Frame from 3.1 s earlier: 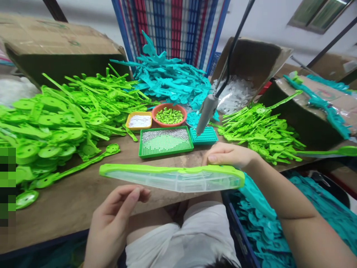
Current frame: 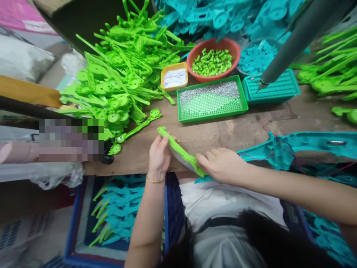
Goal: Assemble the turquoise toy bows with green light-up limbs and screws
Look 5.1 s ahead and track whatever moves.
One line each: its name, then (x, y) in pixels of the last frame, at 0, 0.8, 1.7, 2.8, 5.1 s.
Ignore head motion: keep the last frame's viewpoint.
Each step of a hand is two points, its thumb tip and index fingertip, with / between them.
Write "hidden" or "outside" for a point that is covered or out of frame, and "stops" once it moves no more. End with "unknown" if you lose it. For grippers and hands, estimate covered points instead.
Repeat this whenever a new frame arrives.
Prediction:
turquoise toy bow body: (277, 151) (260, 140) (264, 137) (266, 129) (220, 149)
green limb with clear cover: (181, 153) (173, 147) (169, 148) (176, 151) (179, 143)
left hand: (171, 138)/(172, 136) (177, 151)/(174, 143) (176, 151)/(173, 145) (197, 159)/(191, 150) (204, 155)/(204, 149)
right hand: (202, 163)/(199, 158) (193, 162)/(195, 159) (187, 158)/(189, 159) (201, 161)/(203, 159) unknown

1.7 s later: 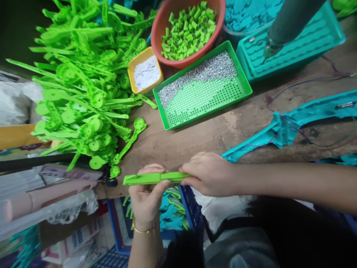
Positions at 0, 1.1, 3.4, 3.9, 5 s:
turquoise toy bow body: (283, 130) (285, 117) (222, 151) (222, 146) (222, 146)
green limb with clear cover: (157, 178) (167, 176) (161, 161) stops
left hand: (167, 179)/(161, 172) (195, 179)/(187, 168) (205, 168)/(203, 160) outside unknown
right hand: (182, 183)/(187, 178) (201, 180)/(204, 174) unknown

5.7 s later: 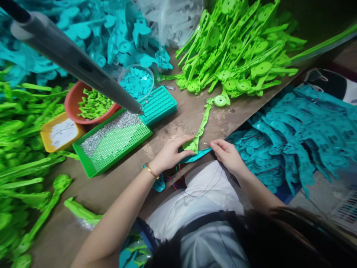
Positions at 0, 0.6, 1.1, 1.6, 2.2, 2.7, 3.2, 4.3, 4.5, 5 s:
green limb half shell: (200, 130) (194, 131) (192, 133) (196, 123) (195, 130) (197, 121) (196, 122) (196, 122) (197, 122) (196, 129)
small LED with thin wires: (206, 144) (204, 146) (202, 149) (213, 133) (197, 125) (196, 120) (196, 121) (197, 124) (197, 124) (191, 130)
left hand: (196, 153)/(196, 137) (191, 152)/(189, 139) (191, 153)/(190, 141) (207, 132)/(210, 134) (195, 124)/(195, 130) (196, 132)/(196, 129) (196, 132)/(197, 129) (197, 134)/(198, 133) (196, 133)/(197, 132) (191, 132)/(190, 132)
right hand: (210, 143)/(207, 146) (206, 146)/(203, 147) (205, 149)/(203, 150) (204, 135)/(202, 134) (204, 121)/(205, 119) (197, 115)/(198, 116) (197, 117)/(198, 117) (203, 123)/(197, 120) (205, 124)/(197, 119) (199, 133)/(194, 132)

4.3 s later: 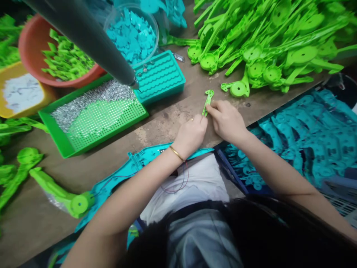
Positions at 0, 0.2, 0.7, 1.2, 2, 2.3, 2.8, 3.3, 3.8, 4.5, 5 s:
green limb half shell: (205, 112) (205, 112) (204, 120) (206, 117) (203, 125) stops
small LED with thin wires: (204, 114) (204, 114) (197, 121) (200, 123) (199, 130) stops
left hand: (202, 125)/(202, 125) (202, 125)/(202, 124) (196, 123)/(195, 123) (199, 125)/(201, 126) (197, 136)/(199, 130) (197, 138)/(199, 131) (197, 138)/(199, 132) (196, 139)/(198, 133) (196, 140)/(198, 132) (197, 139)/(201, 133) (198, 140)/(198, 140)
right hand: (211, 114)/(204, 108) (214, 115)/(205, 108) (205, 126)/(199, 122) (206, 126)/(198, 123) (205, 132)/(201, 131) (207, 132)/(205, 132) (204, 130)/(203, 132) (202, 131)/(201, 133) (206, 135)/(201, 132) (202, 130)/(199, 123) (203, 134)/(200, 134)

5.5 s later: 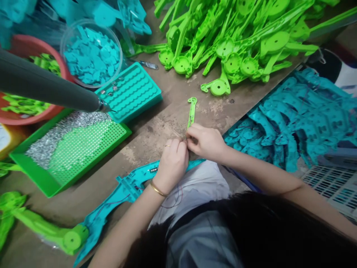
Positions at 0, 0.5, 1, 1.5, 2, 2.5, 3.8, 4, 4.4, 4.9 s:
green limb half shell: (190, 125) (190, 132) (188, 131) (187, 129) (186, 126) (186, 128) (187, 129) (187, 130) (187, 132) (186, 135)
left hand: (186, 148)/(188, 148) (187, 148)/(189, 148) (187, 148)/(190, 142) (186, 145)/(187, 144) (184, 147)/(185, 147) (186, 148)/(187, 145) (186, 149)/(188, 143) (185, 148)/(187, 145) (185, 148)/(187, 144) (180, 152)/(181, 153)
right hand: (188, 139)/(188, 140) (190, 137)/(185, 133) (189, 138)/(185, 132) (188, 140)/(187, 141) (186, 140)/(187, 140) (187, 138)/(186, 139) (191, 143)/(189, 142) (191, 143)/(190, 144) (191, 125)/(189, 124) (189, 133)/(187, 132)

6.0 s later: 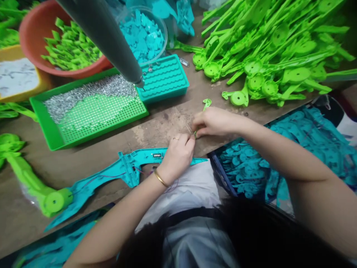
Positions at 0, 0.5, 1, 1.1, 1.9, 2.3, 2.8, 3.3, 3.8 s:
green limb half shell: (195, 132) (197, 129) (197, 130) (196, 130) (197, 130) (203, 116) (198, 129) (197, 131) (197, 132)
left hand: (192, 144)/(194, 139) (193, 145)/(195, 137) (192, 147)/(195, 137) (192, 147)/(195, 137) (192, 148)/(195, 138) (193, 146)/(195, 138) (193, 146)/(195, 137) (190, 147)/(188, 141) (190, 146)/(188, 148)

